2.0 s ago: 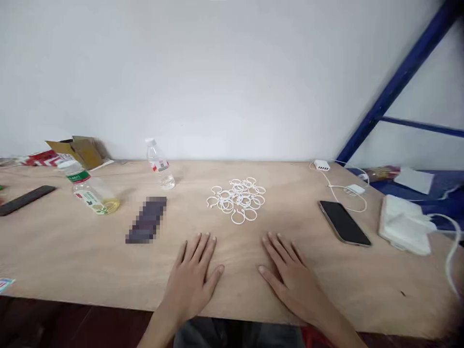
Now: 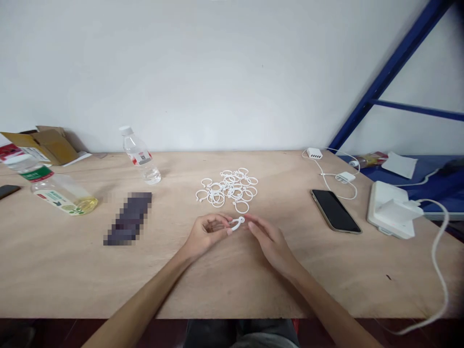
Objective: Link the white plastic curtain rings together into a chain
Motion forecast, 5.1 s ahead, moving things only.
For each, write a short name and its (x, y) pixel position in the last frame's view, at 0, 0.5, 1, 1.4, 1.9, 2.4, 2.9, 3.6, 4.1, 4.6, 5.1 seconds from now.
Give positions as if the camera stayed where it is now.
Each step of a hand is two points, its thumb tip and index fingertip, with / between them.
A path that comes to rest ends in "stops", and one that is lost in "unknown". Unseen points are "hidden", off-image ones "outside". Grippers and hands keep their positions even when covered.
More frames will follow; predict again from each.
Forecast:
white plastic curtain ring: (236, 223) (230, 217) (229, 215) (224, 210) (221, 213) (223, 210) (223, 210) (224, 211) (222, 218) (223, 223) (222, 224)
white plastic curtain ring: (241, 207) (241, 207) (241, 207) (241, 207) (241, 207) (241, 207) (241, 207) (243, 208) (233, 200) (228, 200) (226, 203)
left hand: (234, 231)/(229, 229) (230, 214)/(237, 217) (230, 214)/(232, 222) (226, 208)/(226, 218) (226, 215)/(228, 216) (225, 211)/(226, 220) (223, 209)/(223, 223) (223, 210)/(221, 225) (227, 221)/(224, 210) (224, 228)/(229, 210) (225, 225)/(229, 212)
right hand: (250, 222)/(242, 216) (233, 210)/(230, 220) (234, 209)/(231, 219) (227, 205)/(226, 214) (227, 203)/(226, 212) (227, 202)/(225, 209) (227, 203)/(227, 211) (236, 211)/(239, 211) (234, 196)/(236, 202) (230, 199)/(232, 204) (231, 199)/(230, 205)

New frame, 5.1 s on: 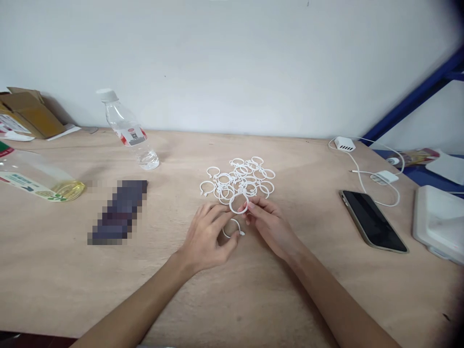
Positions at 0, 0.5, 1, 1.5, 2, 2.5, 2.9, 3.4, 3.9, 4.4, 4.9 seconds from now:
white plastic curtain ring: (239, 203) (233, 205) (237, 213) (233, 214) (234, 213) (235, 215) (236, 215) (232, 218) (235, 226) stops
white plastic curtain ring: (226, 197) (226, 197) (226, 197) (226, 197) (226, 197) (226, 197) (226, 197) (229, 199) (249, 199) (245, 209) (234, 213)
left hand: (236, 231)/(242, 215) (224, 211)/(223, 210) (231, 221)/(232, 222) (232, 216)/(237, 214) (231, 213)/(233, 225) (232, 214)/(232, 229) (234, 214)/(238, 221) (231, 217)/(237, 214) (239, 235)/(240, 222) (236, 223)/(242, 217) (233, 223)/(232, 235)
right hand: (247, 202)/(245, 208) (242, 206)/(237, 208) (246, 202)/(239, 207) (243, 204)/(234, 206) (241, 205)/(235, 214) (242, 207)/(238, 217) (244, 201)/(239, 208) (231, 211)/(226, 211) (256, 198)/(256, 207) (256, 202)/(252, 216) (247, 206)/(239, 213)

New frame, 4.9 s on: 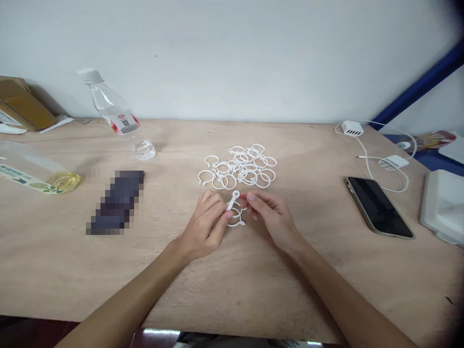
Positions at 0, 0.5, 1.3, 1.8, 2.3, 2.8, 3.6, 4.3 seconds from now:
white plastic curtain ring: (233, 201) (232, 210) (232, 210) (230, 210) (229, 210) (227, 209) (232, 218) (224, 227)
white plastic curtain ring: (220, 183) (220, 183) (220, 183) (220, 183) (220, 183) (220, 183) (242, 195) (225, 201)
left hand: (231, 212)/(231, 224) (236, 216)/(233, 208) (235, 209)/(229, 222) (235, 210)/(230, 222) (234, 208)/(226, 223) (231, 208)/(233, 214) (235, 211)/(236, 201) (228, 204)/(221, 198)
right hand: (246, 193)/(238, 201) (242, 195)/(240, 204) (241, 198)/(238, 212) (239, 200)/(238, 213) (238, 199)/(239, 212) (229, 191)/(225, 194) (242, 201)/(246, 207) (241, 194)/(236, 206)

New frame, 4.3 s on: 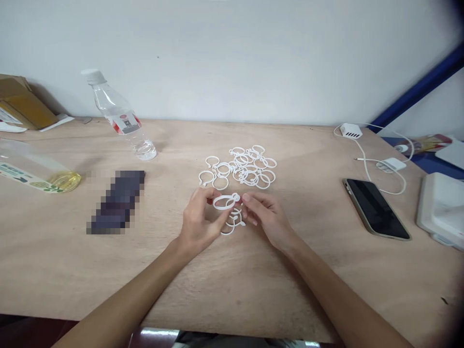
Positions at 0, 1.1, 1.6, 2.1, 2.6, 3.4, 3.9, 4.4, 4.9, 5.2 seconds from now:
white plastic curtain ring: (225, 202) (228, 202) (228, 202) (227, 202) (225, 201) (232, 216) hidden hidden hidden hidden
white plastic curtain ring: (220, 183) (220, 183) (220, 183) (220, 183) (220, 185) (250, 185) (231, 198) (232, 203) (227, 201) (225, 201)
left hand: (228, 205)/(222, 199) (229, 201)/(231, 203) (227, 197)/(228, 213) (226, 196)/(227, 213) (224, 195)/(230, 207) (234, 209)/(235, 202) (238, 210)/(237, 200) (237, 211)/(239, 205) (229, 198)/(231, 209) (224, 195)/(221, 214)
right hand: (242, 195)/(236, 207) (240, 196)/(239, 201) (239, 196)/(238, 207) (243, 188)/(240, 196) (219, 190)/(218, 193) (258, 180)/(252, 193) (232, 203)/(231, 220) (244, 187)/(239, 198) (239, 195)/(239, 202) (235, 197)/(238, 209)

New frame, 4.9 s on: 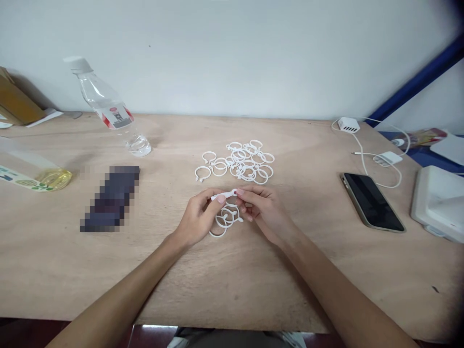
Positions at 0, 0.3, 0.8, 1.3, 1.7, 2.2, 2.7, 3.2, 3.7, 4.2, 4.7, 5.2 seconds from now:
white plastic curtain ring: (202, 172) (202, 172) (202, 172) (202, 172) (202, 172) (207, 175) (249, 184) (229, 198) (228, 200) (224, 202) (225, 205) (224, 206)
left hand: (226, 194)/(229, 205) (220, 191)/(218, 210) (221, 190)/(228, 216) (221, 191)/(223, 214) (219, 191)/(213, 213) (217, 192)/(213, 213) (227, 202)/(224, 208) (225, 200)/(228, 201) (228, 204)/(227, 202) (224, 196)/(224, 212) (223, 199)/(217, 218) (223, 201)/(215, 219)
right hand: (236, 190)/(236, 198) (232, 192)/(235, 204) (229, 190)/(230, 212) (231, 191)/(234, 212) (239, 179)/(236, 197) (204, 179)/(202, 182) (253, 186)/(259, 190) (238, 206)/(237, 202) (240, 189)/(236, 197) (232, 193)/(230, 208) (233, 192)/(233, 212) (232, 192)/(234, 214)

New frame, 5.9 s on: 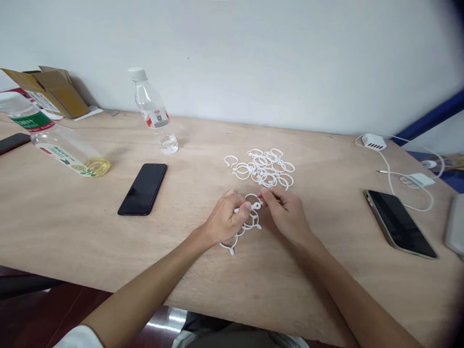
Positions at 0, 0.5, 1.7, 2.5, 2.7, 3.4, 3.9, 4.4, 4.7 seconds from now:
white plastic curtain ring: (241, 172) (240, 172) (258, 197) (253, 200) (253, 200) (253, 200) (253, 201) (252, 203) (250, 204)
white plastic curtain ring: hidden hidden (288, 184) (288, 184) (288, 184) (288, 184) (283, 184) (280, 188) (280, 193)
left hand: (253, 201)/(239, 218) (249, 197)/(236, 216) (250, 198)/(251, 190) (257, 203)/(258, 203) (257, 203)/(260, 203) (257, 203)/(259, 205) (257, 204)/(259, 202) (256, 204)/(255, 197) (256, 206)/(254, 196)
right hand: (261, 189)/(259, 201) (241, 179)/(238, 180) (265, 193)/(257, 205) (264, 190)/(260, 202) (263, 191)/(260, 202) (261, 192)/(262, 205) (270, 192)/(265, 185) (278, 185)/(272, 184) (284, 181)/(277, 185)

